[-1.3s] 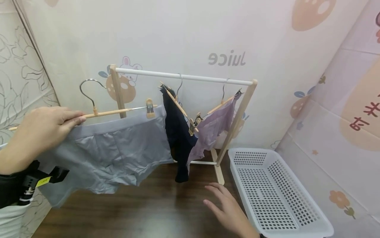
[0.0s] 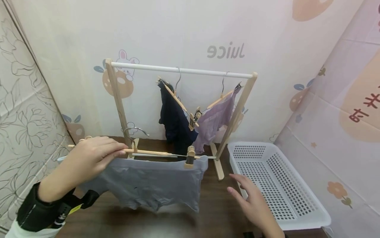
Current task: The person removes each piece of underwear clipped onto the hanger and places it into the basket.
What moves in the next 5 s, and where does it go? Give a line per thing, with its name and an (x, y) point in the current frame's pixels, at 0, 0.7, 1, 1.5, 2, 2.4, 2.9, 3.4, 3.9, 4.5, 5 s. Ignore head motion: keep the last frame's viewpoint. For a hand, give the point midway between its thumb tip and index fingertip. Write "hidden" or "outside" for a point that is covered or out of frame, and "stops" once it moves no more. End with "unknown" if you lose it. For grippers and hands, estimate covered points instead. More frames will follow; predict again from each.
wooden clip hanger: (134, 151) (153, 151) (156, 153) (164, 156) (167, 157) (170, 158) (174, 159) (175, 158) stops
gray underwear: (142, 183) (158, 182) (164, 184) (172, 189) (174, 189) (175, 191) (177, 191) (177, 191) (179, 192) (179, 188) (134, 196)
left hand: (130, 152) (148, 151) (151, 154) (159, 157) (164, 159) (166, 161) (169, 161) (170, 159) (172, 161) stops
right hand: (235, 182) (244, 181) (246, 179) (247, 173) (245, 161) (233, 156) (230, 160) stops

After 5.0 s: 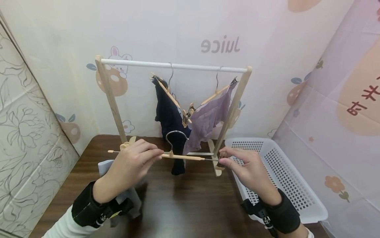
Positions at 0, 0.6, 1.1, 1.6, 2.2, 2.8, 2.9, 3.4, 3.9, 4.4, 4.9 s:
gray underwear: (126, 196) (137, 193) (135, 193) (135, 192) (135, 193) (133, 195) (133, 196) (135, 196) stops
right hand: (226, 158) (226, 160) (225, 161) (227, 159) (227, 158) (222, 154) (221, 153) (212, 152) (197, 156) (194, 159) (188, 160)

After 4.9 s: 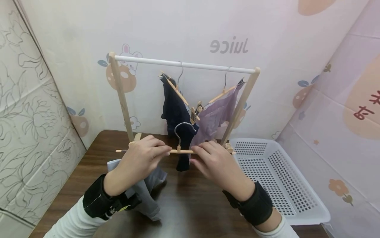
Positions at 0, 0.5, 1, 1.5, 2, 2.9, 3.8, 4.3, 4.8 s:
wooden clip hanger: (179, 151) (180, 155) (181, 156) (185, 155) (187, 155) (191, 155) (199, 157) stops
gray underwear: (145, 188) (145, 191) (145, 192) (149, 191) (152, 189) stops
left hand: (175, 153) (177, 156) (178, 157) (181, 157) (180, 154) (174, 153) (168, 151) (166, 152) (163, 153)
right hand: (195, 156) (199, 156) (197, 157) (202, 157) (205, 157) (208, 158) (216, 160) stops

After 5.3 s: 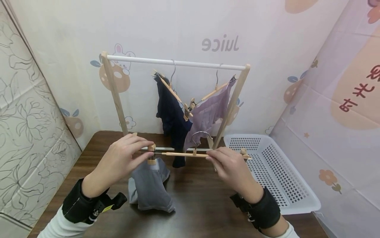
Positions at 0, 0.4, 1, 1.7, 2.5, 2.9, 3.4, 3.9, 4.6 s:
gray underwear: (150, 186) (150, 186) (150, 187) (150, 187) (155, 182) (154, 182) (154, 199) stops
left hand: (158, 151) (158, 152) (159, 152) (161, 148) (165, 155) (163, 151) (162, 151) (163, 152) (163, 148)

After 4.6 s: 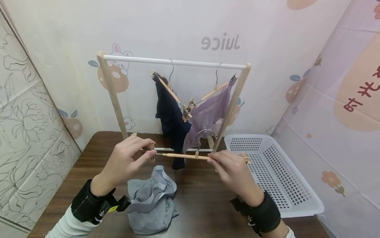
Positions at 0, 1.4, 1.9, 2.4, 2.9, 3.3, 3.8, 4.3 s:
wooden clip hanger: (197, 157) (193, 152) (189, 153) (188, 154) (182, 150) (172, 145) (166, 142) (168, 142)
left hand: (161, 150) (179, 155) (182, 154) (179, 154) (172, 149) (162, 145) (156, 142) (158, 142)
right hand: (214, 160) (211, 157) (207, 157) (205, 158) (208, 157) (200, 168) (164, 183) (141, 208)

